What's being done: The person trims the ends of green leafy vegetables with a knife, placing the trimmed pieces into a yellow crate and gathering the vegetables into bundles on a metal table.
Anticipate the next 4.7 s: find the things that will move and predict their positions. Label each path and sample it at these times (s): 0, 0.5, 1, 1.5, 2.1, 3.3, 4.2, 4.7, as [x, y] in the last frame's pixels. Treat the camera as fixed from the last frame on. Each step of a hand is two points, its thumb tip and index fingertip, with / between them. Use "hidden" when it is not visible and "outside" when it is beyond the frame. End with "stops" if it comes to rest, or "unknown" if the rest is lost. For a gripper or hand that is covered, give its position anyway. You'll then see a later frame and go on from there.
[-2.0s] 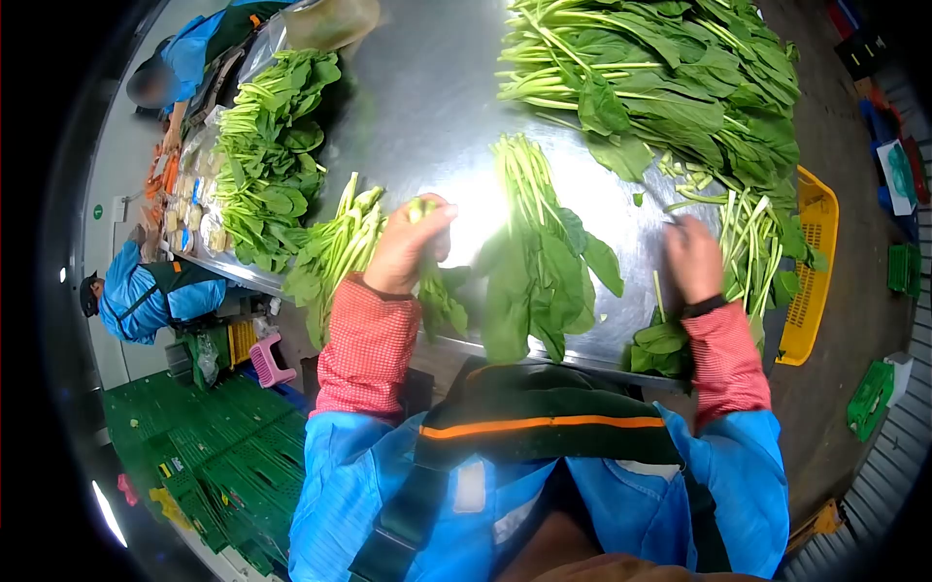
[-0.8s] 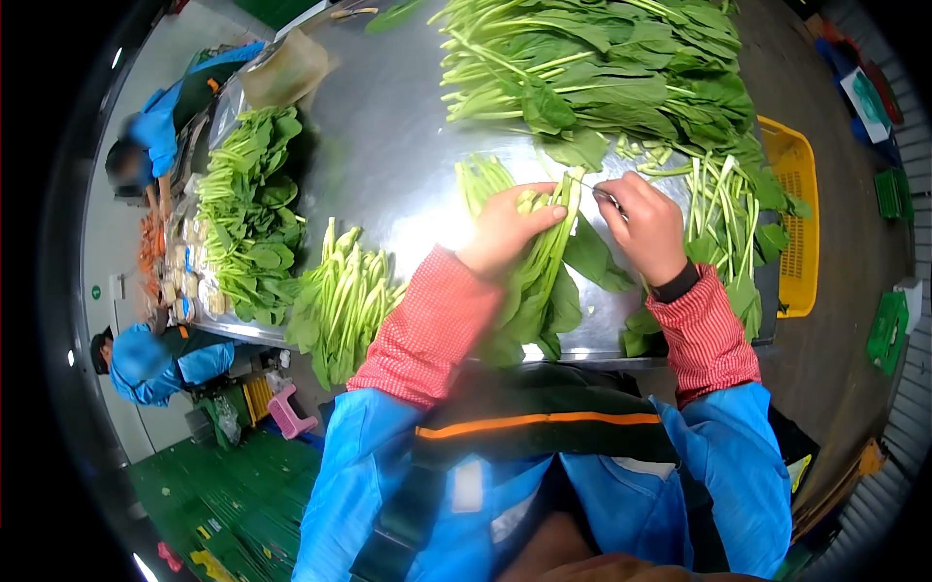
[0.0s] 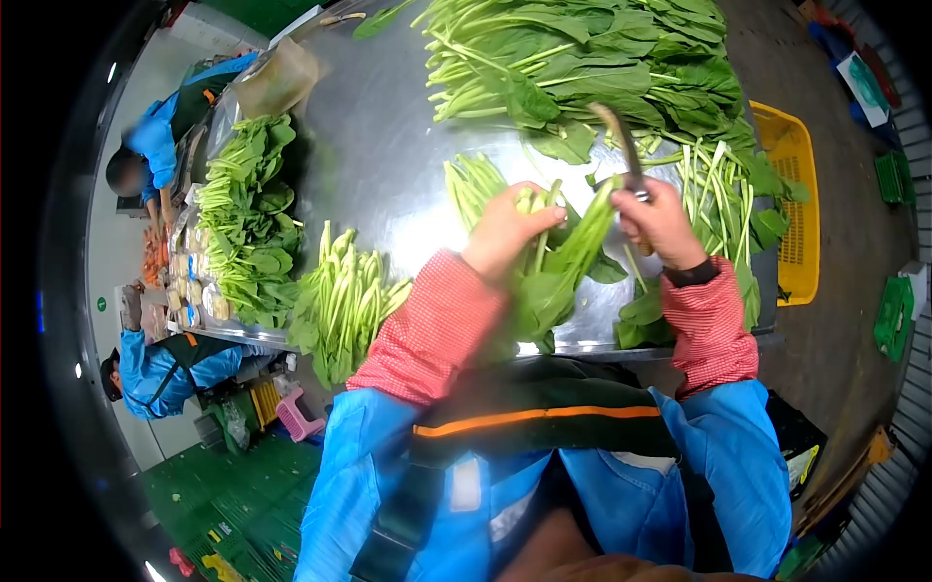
curved knife with wooden handle: [628, 153] [646, 145] [538, 161] [520, 161] [599, 193] [633, 160] [625, 182] [550, 161]
handful of leafy greens: [513, 269] [511, 266] [431, 275] [446, 278] [512, 272] [523, 278] [515, 284] [408, 283]
left hand: [564, 217]/[558, 202] [559, 208]/[550, 169] [395, 221]/[403, 205] [436, 214]/[440, 206] [545, 217]/[542, 194] [559, 230]/[553, 205] [554, 233]/[547, 201] [415, 255]/[415, 217]
right hand: [611, 196]/[612, 197] [621, 185]/[628, 178] [535, 187]/[548, 190] [519, 192]/[531, 181] [589, 193]/[595, 189] [621, 186]/[631, 183] [606, 234]/[603, 235] [547, 187]/[554, 189]

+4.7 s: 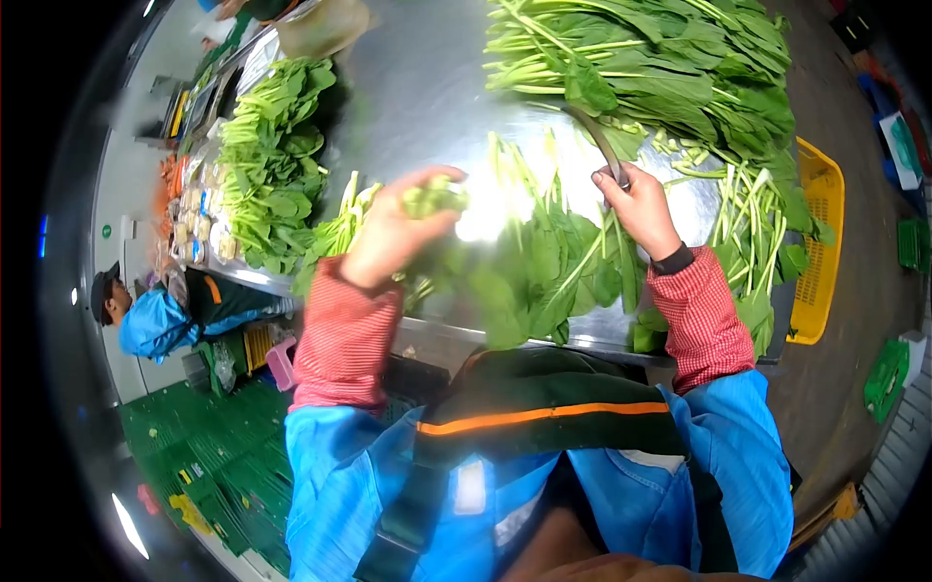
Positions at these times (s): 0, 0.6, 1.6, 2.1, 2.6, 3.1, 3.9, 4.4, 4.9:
curved knife with wooden handle: [606, 151] [557, 145] [679, 168] [673, 135] [523, 178] [562, 177] [606, 161] [599, 166] [608, 147]
handful of leafy greens: [444, 247] [359, 249] hidden hidden hidden hidden hidden hidden hidden
loose bunch of leafy greens: [546, 247] [546, 247] [575, 261] [602, 265] [548, 259] [566, 260] [592, 280] [579, 272] [579, 272]
handful of leafy greens: hidden hidden hidden hidden [448, 245] [512, 245] [526, 252] [535, 257] [540, 256]
left hand: [457, 219]/[463, 180] [378, 229]/[334, 210] [604, 214]/[607, 189] [590, 181]/[552, 120] [464, 177]/[465, 181] [540, 178]/[539, 174] [555, 195]/[557, 183] [572, 211]/[570, 206] [576, 225]/[580, 208]
right hand: [599, 177]/[604, 180] [555, 170]/[571, 163] [668, 188]/[672, 183] [641, 166]/[651, 159] [529, 203]/[548, 197] [560, 208]/[566, 203] [592, 190]/[591, 195] [588, 204]/[591, 211] [582, 185]/[583, 186]

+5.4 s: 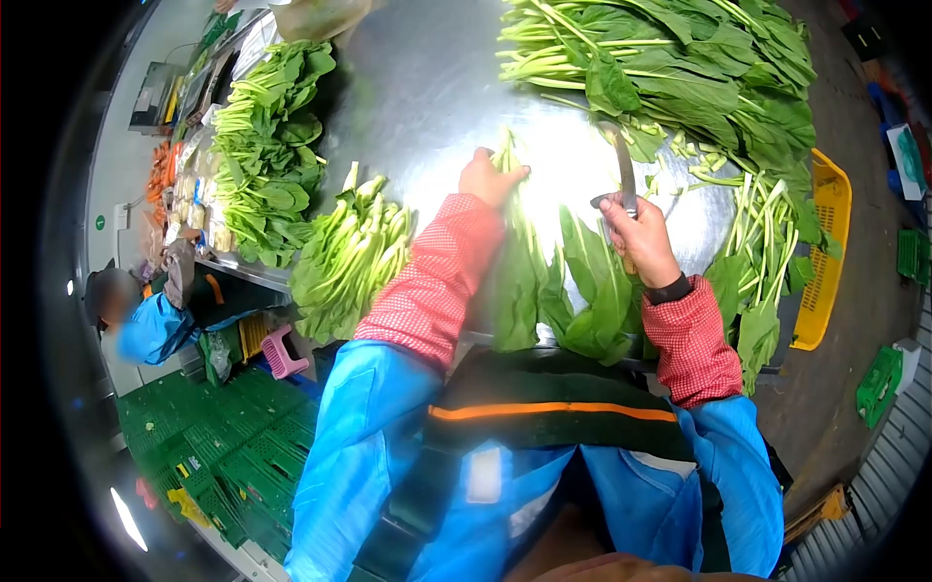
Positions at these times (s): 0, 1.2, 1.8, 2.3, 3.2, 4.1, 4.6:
curved knife with wooden handle: [625, 172] [720, 163] [735, 137] [537, 232] [547, 250] [480, 298] [429, 257]
large bundle of leafy greens: [349, 255] [349, 255] [349, 255] [349, 255] [349, 255] [372, 269] [368, 276]
loose bunch of leafy greens: [594, 276] [649, 284] [640, 297] [585, 296] [622, 247] stops
handful of leafy greens: [513, 240] [552, 234] [556, 255] [418, 264] [353, 266] hidden hidden
left hand: [527, 170]/[489, 157] [584, 184]/[562, 126] [583, 196]/[579, 166] [408, 172]/[416, 132] [344, 201]/[331, 197] [334, 209]/[319, 189] [346, 243]/[332, 199]
right hand: [604, 205]/[600, 211] [701, 193]/[700, 191] [707, 169]/[694, 184] [537, 247]/[553, 223] [561, 260]/[565, 238] [481, 325]/[494, 335] [421, 279]/[430, 296]

